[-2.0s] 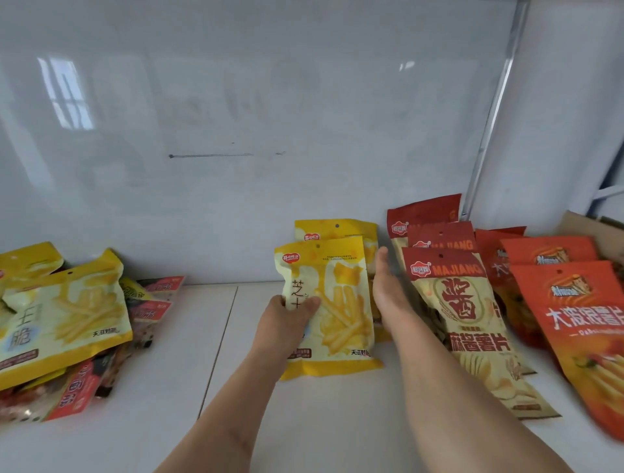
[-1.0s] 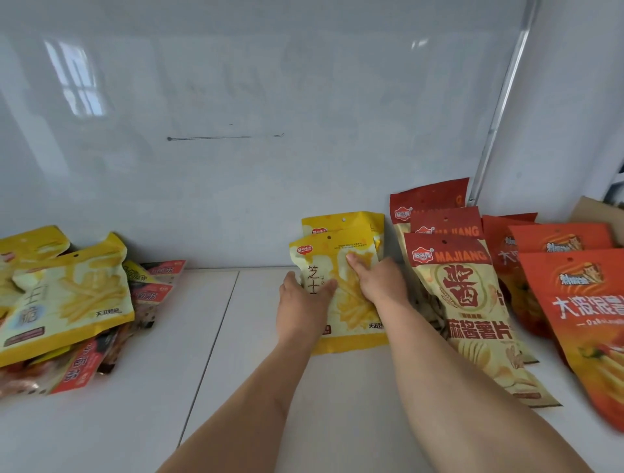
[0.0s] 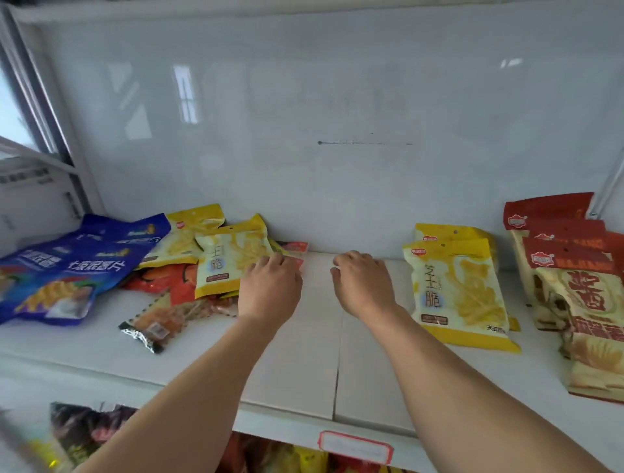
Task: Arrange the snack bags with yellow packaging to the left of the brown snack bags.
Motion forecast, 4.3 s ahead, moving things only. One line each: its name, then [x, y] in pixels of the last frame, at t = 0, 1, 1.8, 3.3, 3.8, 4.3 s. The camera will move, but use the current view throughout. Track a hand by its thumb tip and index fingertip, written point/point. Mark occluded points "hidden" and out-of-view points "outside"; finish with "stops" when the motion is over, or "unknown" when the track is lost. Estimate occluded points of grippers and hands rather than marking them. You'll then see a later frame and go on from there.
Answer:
yellow cheese crisp bag: [232, 257] [234, 262] [247, 262] [475, 297] [475, 282] [469, 249]
yellow cheese crisp bag: [183, 235] [188, 229] [192, 238] [386, 307] [424, 334] [445, 324]
left hand: [294, 271]/[289, 267] [178, 230]/[156, 232] [187, 242]/[148, 233] [396, 322]/[393, 311] [439, 346]/[407, 319] [467, 331]/[429, 305]
right hand: [334, 267]/[336, 263] [230, 248]/[265, 252] [234, 255]/[255, 259] [483, 299]/[492, 306] [487, 292]/[491, 297] [507, 278]/[509, 285]

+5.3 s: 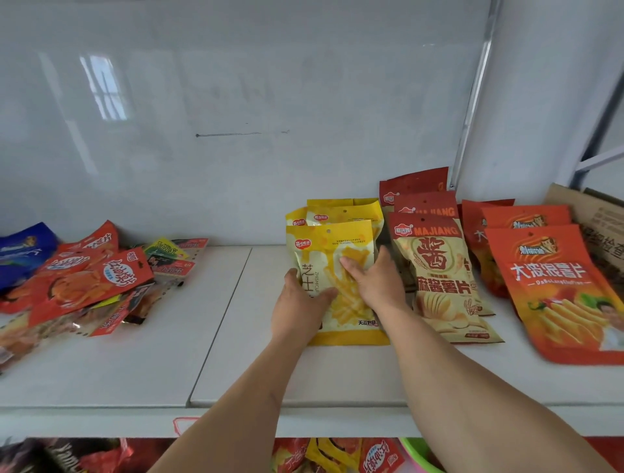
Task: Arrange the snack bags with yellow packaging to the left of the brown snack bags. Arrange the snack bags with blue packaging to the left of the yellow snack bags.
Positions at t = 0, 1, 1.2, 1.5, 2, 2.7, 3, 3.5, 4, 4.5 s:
yellow cheese crisp bag: [336, 283] [327, 305] [340, 292] stops
blue potato chip bag: outside outside outside outside outside outside outside outside outside [52, 276]
blue potato chip bag: [24, 246] [24, 246] [24, 246] [24, 246] [24, 246] [22, 250] [30, 246] [31, 224] [58, 197] [184, 207]
left hand: [333, 287]/[300, 271] [229, 298]/[221, 291] [173, 299]/[170, 293] [75, 291]/[84, 288] outside outside outside outside outside [49, 268]/[62, 267]
right hand: [338, 252]/[376, 247] [282, 281]/[289, 276] [226, 286]/[233, 278] [134, 279]/[145, 276] [28, 263]/[41, 260] outside outside/[11, 262] outside [6, 208]/[31, 217] [158, 215]/[168, 223]

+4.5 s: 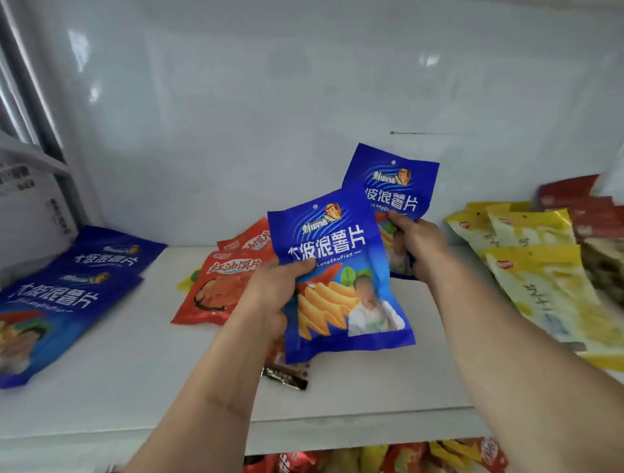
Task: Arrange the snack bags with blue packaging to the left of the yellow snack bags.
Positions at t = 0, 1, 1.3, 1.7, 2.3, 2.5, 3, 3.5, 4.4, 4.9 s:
blue potato chip bag: [339, 275] [462, 270] [456, 270] [453, 265] [467, 260] [478, 263] [470, 260] [552, 226] stops
blue potato chip bag: [390, 205] [425, 222] [409, 217] stops
blue potato chip bag: [44, 317] [44, 317] [44, 317] [44, 317] [44, 317] [44, 317] [44, 317] [44, 317] [34, 325] [45, 324]
left hand: [317, 267]/[315, 265] [403, 260]/[388, 258] [410, 261]/[391, 258] [416, 258]/[388, 252] [416, 255]/[380, 262] [409, 248]/[380, 265] [379, 249]/[365, 254] [252, 254]/[255, 261] [54, 293]/[8, 290] [78, 292]/[27, 297]
right hand: [385, 212]/[388, 221] [444, 219]/[436, 239] [433, 218]/[428, 239] [418, 234]/[426, 240] [417, 235]/[432, 241] [420, 235]/[437, 240] [420, 218]/[447, 206] [292, 237]/[292, 240] [115, 245]/[124, 261] [101, 251]/[109, 257]

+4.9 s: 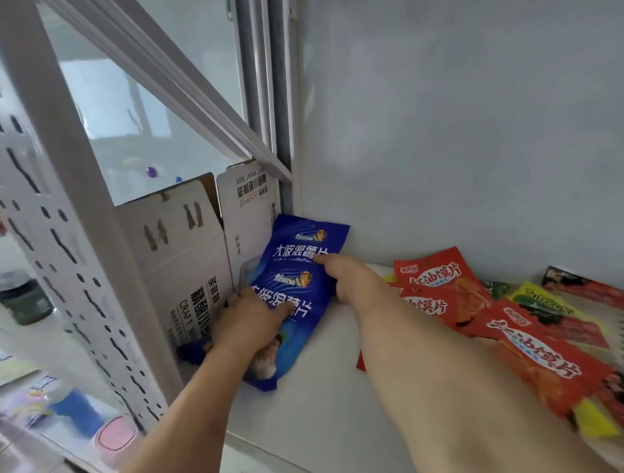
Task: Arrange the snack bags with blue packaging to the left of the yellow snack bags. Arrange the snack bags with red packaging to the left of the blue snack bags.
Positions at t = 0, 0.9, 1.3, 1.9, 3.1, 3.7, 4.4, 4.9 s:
blue potato chip bag: [265, 322] [411, 346] [553, 378] outside outside outside outside outside
blue potato chip bag: [305, 249] [496, 243] outside outside outside stops
pile of small snack packets: [575, 327] [575, 327] [575, 327] [575, 327] [575, 327] [575, 327] [575, 327] [502, 341]
left hand: [295, 300]/[252, 291] [423, 332]/[400, 321] outside/[584, 355] outside outside outside outside [575, 395]/[559, 364]
right hand: [308, 259]/[310, 265] [512, 260]/[501, 272] outside outside outside outside outside [577, 311]/[547, 327]

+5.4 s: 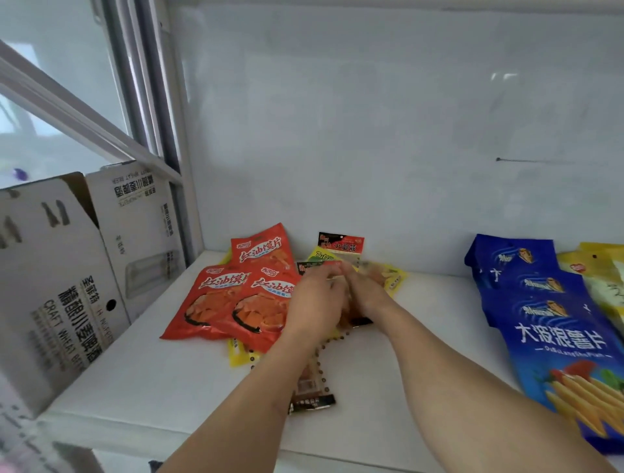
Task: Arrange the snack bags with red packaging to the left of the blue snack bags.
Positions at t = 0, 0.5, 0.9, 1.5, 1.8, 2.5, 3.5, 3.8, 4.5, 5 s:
red snack bag: [263, 307] [279, 306] [271, 308] [271, 316] [260, 318] [249, 306] [358, 273] [386, 303] [412, 301] [407, 302]
red snack bag: [262, 250] [262, 250] [256, 250] [258, 249] [259, 253] [268, 238] [429, 267] [425, 271] [418, 255] [418, 255]
pile of small snack packets: [327, 302] [322, 307] [298, 320] stops
left hand: [338, 277]/[343, 272] [272, 295]/[227, 279] [244, 285]/[204, 281] [261, 292]/[229, 294] [254, 296]/[233, 295] [235, 288]/[217, 285] [361, 264]/[363, 252] [395, 289]/[400, 283] [427, 285]/[422, 277] [415, 282]/[383, 282]
right hand: [342, 258]/[329, 286] [324, 236]/[324, 247] [271, 253]/[284, 275] [274, 250]/[283, 272] [276, 244]/[282, 255] [271, 239]/[264, 248] [434, 266]/[435, 267] [440, 274]/[436, 278] [440, 251]/[434, 270] [432, 264]/[436, 274]

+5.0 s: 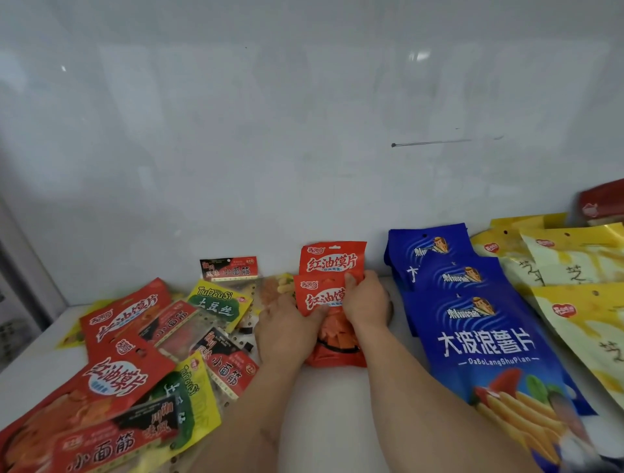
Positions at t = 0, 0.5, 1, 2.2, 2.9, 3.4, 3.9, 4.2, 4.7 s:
red snack bag: [331, 317] [330, 321] [351, 319] [351, 319] [351, 319] [351, 319] [351, 319] [351, 319] hidden
red snack bag: [78, 410] [78, 410] [78, 410] [64, 376] [45, 366] [48, 370] [55, 350] [67, 343] [230, 396]
red snack bag: [125, 317] [125, 317] [125, 317] [131, 327] [121, 290] [116, 297] [111, 282] [144, 269] [321, 309]
left hand: [327, 301]/[296, 304] [321, 295]/[279, 294] [246, 297]/[229, 293] [84, 359]/[21, 353] [27, 349]/outside [19, 347]/outside [14, 338]/[10, 319] [41, 331]/[48, 317] [187, 363]/[195, 343]
right hand: [349, 271]/[356, 280] [348, 267]/[364, 272] [281, 275]/[286, 271] [136, 312]/[154, 313] [119, 276]/[129, 272] [119, 286]/[127, 287] [102, 296]/[109, 294] [139, 281]/[152, 277] [326, 303]/[332, 298]

